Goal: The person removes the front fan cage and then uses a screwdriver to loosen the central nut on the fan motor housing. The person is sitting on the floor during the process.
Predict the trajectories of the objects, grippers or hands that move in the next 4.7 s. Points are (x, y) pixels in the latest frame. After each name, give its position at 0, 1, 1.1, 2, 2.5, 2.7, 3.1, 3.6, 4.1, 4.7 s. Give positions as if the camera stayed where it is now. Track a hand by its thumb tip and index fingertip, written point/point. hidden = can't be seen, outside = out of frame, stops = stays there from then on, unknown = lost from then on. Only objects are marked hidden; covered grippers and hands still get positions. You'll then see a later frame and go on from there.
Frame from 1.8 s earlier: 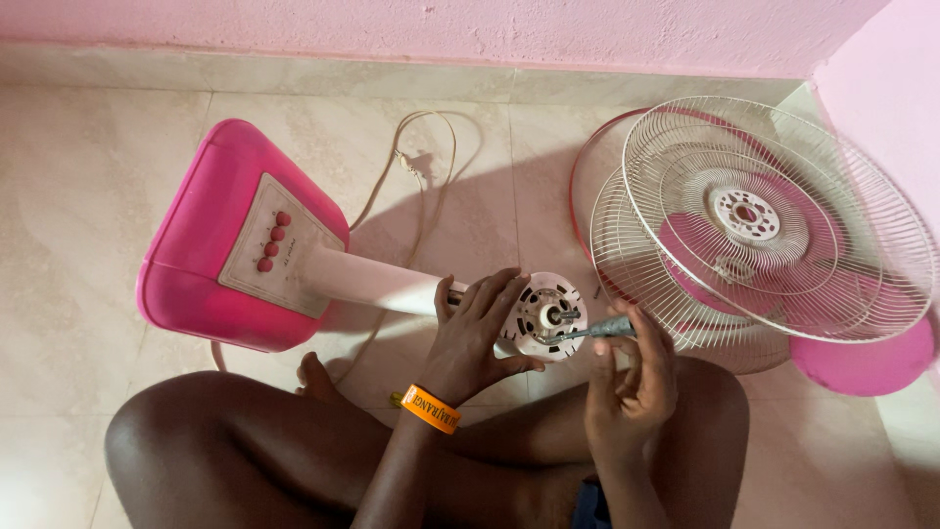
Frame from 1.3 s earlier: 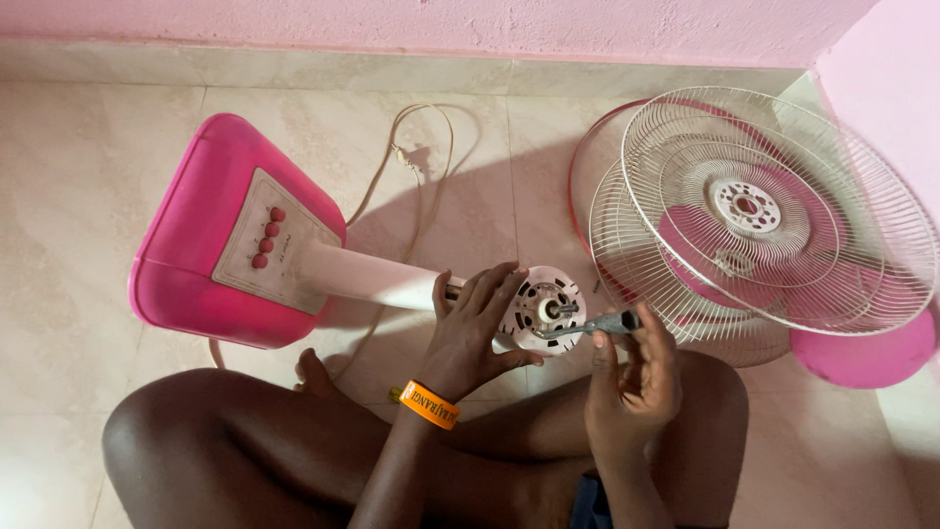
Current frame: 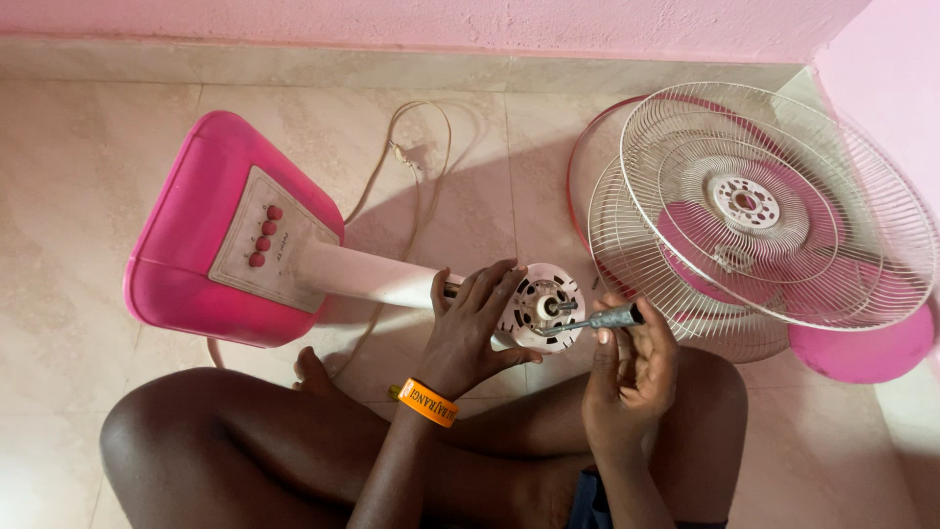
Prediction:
grey metal socket screwdriver: (593, 322) (622, 342) (625, 342) (602, 339) (609, 376) (544, 391) (502, 374) (506, 379) (515, 370) hidden
right hand: (602, 332)/(638, 300) (636, 342)/(671, 319) (638, 345)/(673, 321) (618, 337)/(627, 320) (631, 372)/(656, 373) (582, 362)/(589, 359) (552, 331)/(538, 319) (534, 333)/(527, 322) (537, 364)/(538, 346) (552, 339)/(555, 323)

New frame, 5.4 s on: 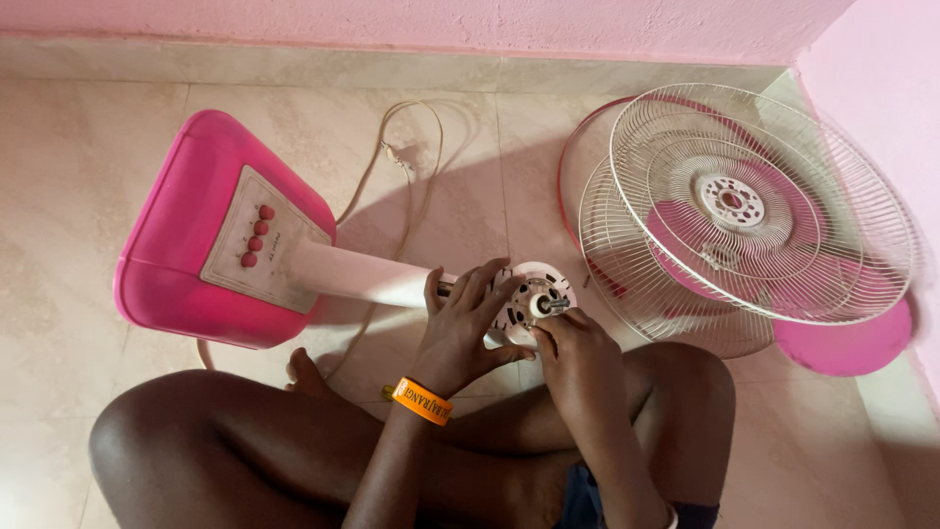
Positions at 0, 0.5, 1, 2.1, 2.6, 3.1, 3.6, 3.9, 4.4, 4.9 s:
yellow-handled screwdriver: (388, 391) (388, 391) (388, 391) (388, 391) (388, 391) (433, 397) (480, 404) (510, 409) (594, 332) (588, 334)
right hand: (535, 332)/(541, 324) (536, 331)/(547, 328) (539, 336)/(544, 324) (537, 334)/(546, 329) (536, 332)/(542, 325) (438, 402)/(432, 389) (441, 416)/(436, 408) (509, 414)/(511, 386) (585, 344)/(624, 311) (585, 345)/(614, 315)

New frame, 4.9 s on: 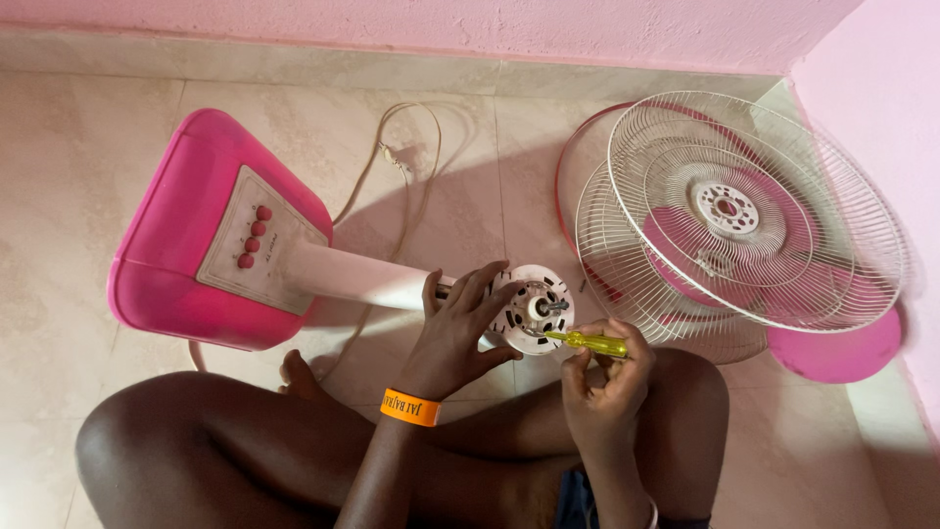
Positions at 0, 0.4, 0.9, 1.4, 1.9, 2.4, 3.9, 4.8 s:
yellow-handled screwdriver: (587, 341) (580, 339) (577, 335) (571, 334) (574, 338) (575, 335) (585, 329) (542, 350)
right hand: (582, 350)/(613, 321) (566, 339)/(596, 312) (574, 341)/(603, 305) (575, 344)/(597, 310) (581, 344)/(599, 320) (588, 344)/(604, 318) (560, 337)/(565, 345) (538, 349)/(547, 334)

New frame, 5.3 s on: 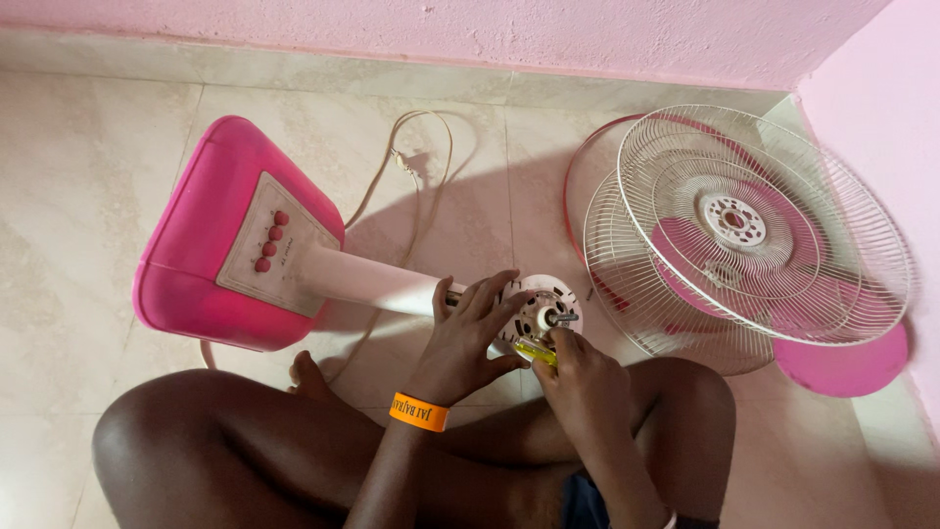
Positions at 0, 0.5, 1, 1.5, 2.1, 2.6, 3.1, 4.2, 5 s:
yellow-handled screwdriver: (540, 354) (546, 355) (550, 353) (547, 342) (563, 338) (572, 341) (594, 296) (585, 296) (619, 323)
left hand: (526, 365)/(528, 294) (525, 365)/(532, 297) (525, 368)/(535, 300) (523, 366)/(531, 299) (531, 371)/(544, 326) (542, 339)/(544, 330) (540, 333)/(541, 327) (534, 330)/(545, 323) (538, 329)/(537, 314)
right hand: (534, 362)/(554, 338) (540, 356)/(553, 337) (542, 356)/(554, 337) (540, 349)/(553, 331) (550, 339)/(563, 337) (558, 337)/(563, 336) (586, 306)/(594, 311) (583, 305)/(590, 297) (605, 325)/(626, 308)

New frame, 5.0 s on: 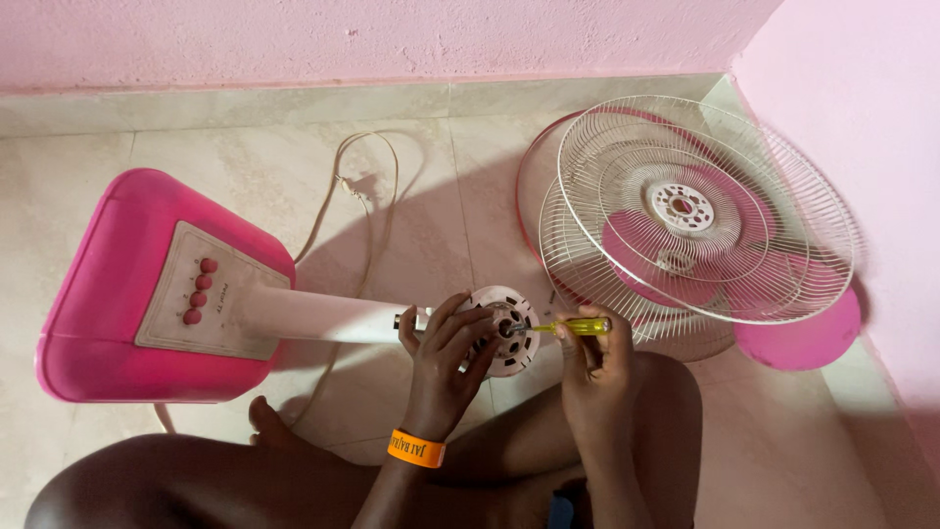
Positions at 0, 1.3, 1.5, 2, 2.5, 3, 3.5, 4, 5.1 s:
yellow-handled screwdriver: (576, 326) (561, 331) (563, 331) (562, 329) (560, 338) stops
left hand: (496, 343)/(493, 329) (478, 332)/(456, 290) stops

